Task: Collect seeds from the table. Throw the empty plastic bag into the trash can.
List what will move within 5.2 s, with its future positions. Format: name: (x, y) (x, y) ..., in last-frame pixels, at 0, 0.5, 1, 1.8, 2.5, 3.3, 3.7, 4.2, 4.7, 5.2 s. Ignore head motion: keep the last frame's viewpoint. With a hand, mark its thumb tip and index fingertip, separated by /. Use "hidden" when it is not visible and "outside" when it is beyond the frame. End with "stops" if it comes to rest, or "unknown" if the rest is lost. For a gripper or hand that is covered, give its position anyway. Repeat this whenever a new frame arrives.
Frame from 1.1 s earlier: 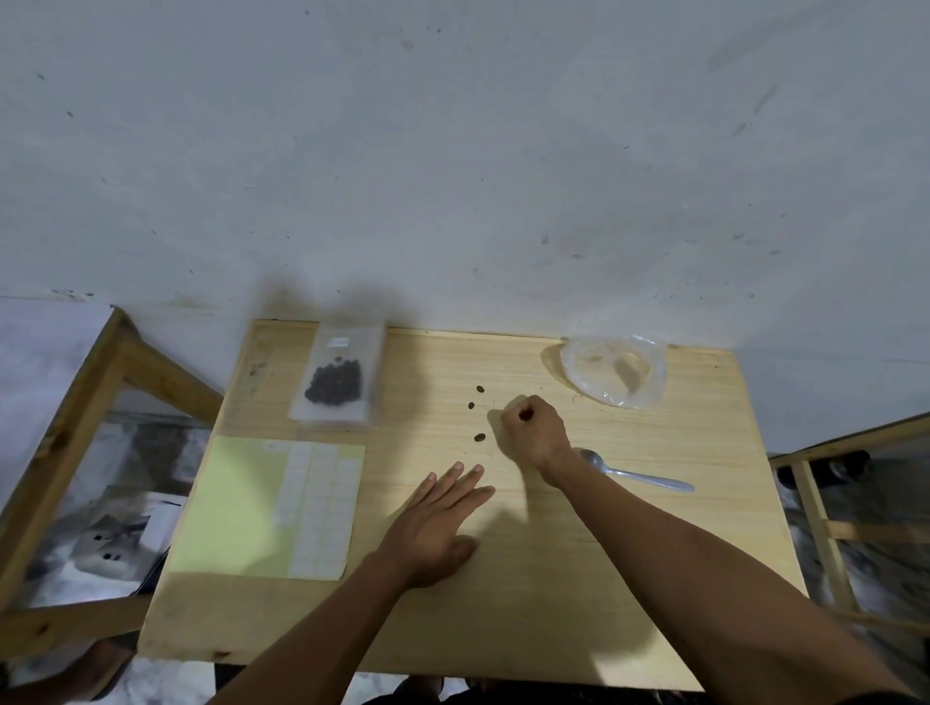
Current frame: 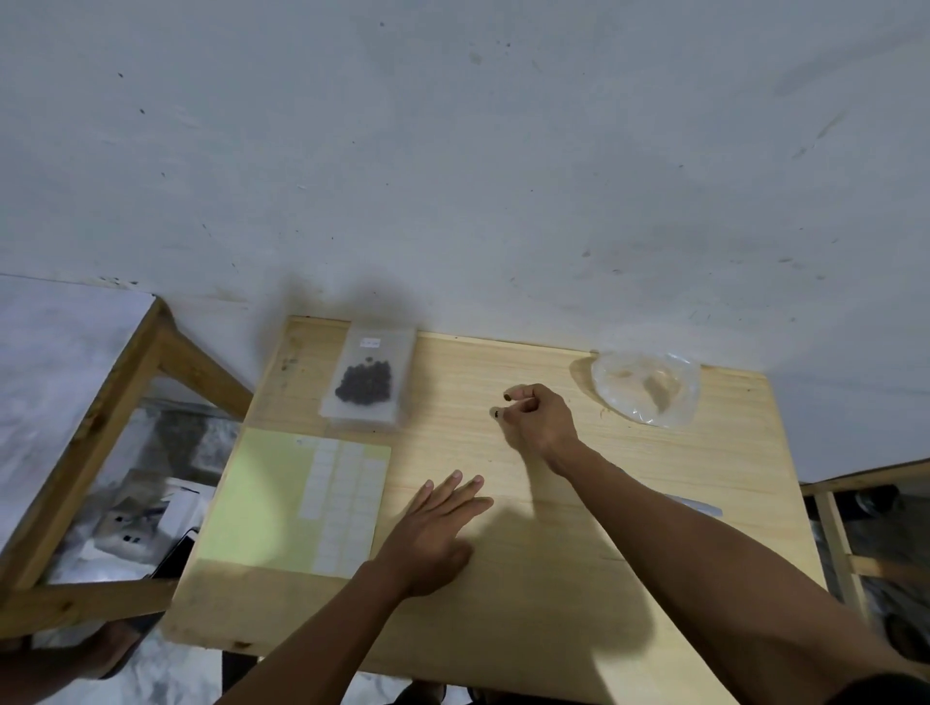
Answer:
clear plastic bag: (645, 388) (645, 388) (645, 388) (645, 388) (645, 388) (645, 388) (645, 388) (635, 380) (652, 382) (924, 618)
left hand: (469, 541)/(491, 492) (470, 543)/(490, 492) (470, 543)/(488, 491) (471, 548)/(490, 494) (595, 593)/(605, 560) (669, 624)/(689, 574) (641, 614)/(657, 563) (533, 543)/(526, 475) (553, 556)/(552, 499) (721, 641)/(736, 588)
right hand: (500, 410)/(512, 401) (508, 414)/(500, 420) (512, 406)/(507, 405) (506, 414)/(501, 424) (776, 626)/(765, 609) outside (924, 647)/outside (669, 408)/(701, 381) (717, 415)/(714, 398) outside

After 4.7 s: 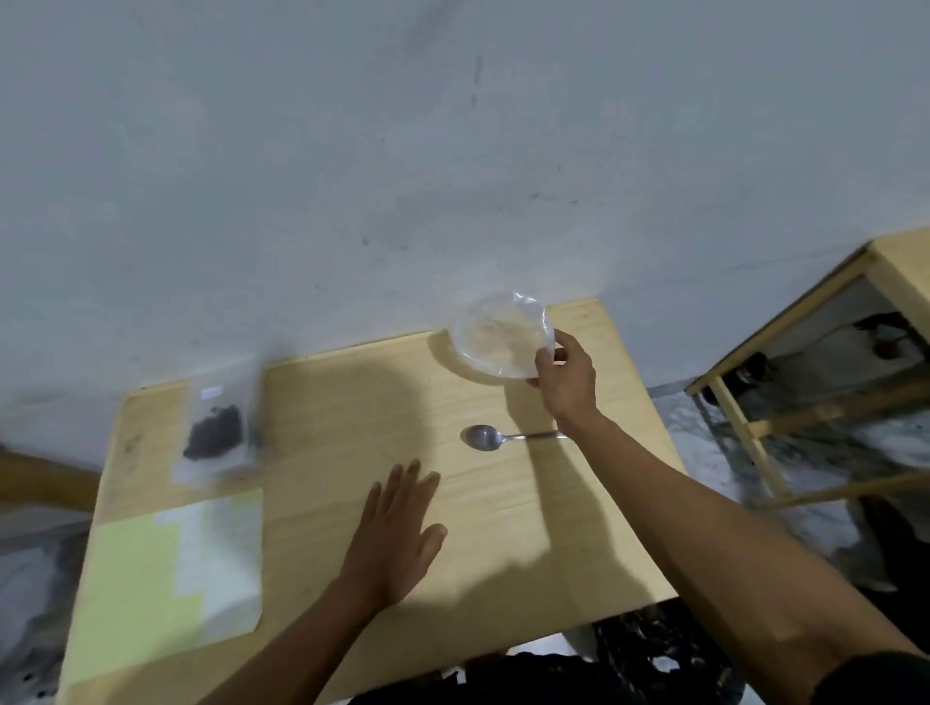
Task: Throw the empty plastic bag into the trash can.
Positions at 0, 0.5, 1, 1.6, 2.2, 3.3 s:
clear plastic bag: (503, 337) (767, 458) (744, 642) (654, 640) stops
metal spoon: (516, 436) (516, 436) (516, 436) (516, 436) (520, 438) (519, 358)
left hand: (439, 530)/(432, 477) (604, 544)/(609, 493) (610, 552)/(611, 494) (595, 562)/(600, 503) (444, 515)/(417, 468) (422, 484)/(386, 440)
right hand: (544, 349)/(543, 334) (822, 515)/(840, 499) (785, 691)/(806, 696) (776, 537)/(825, 535) (537, 442)/(528, 430) (522, 363)/(520, 364)

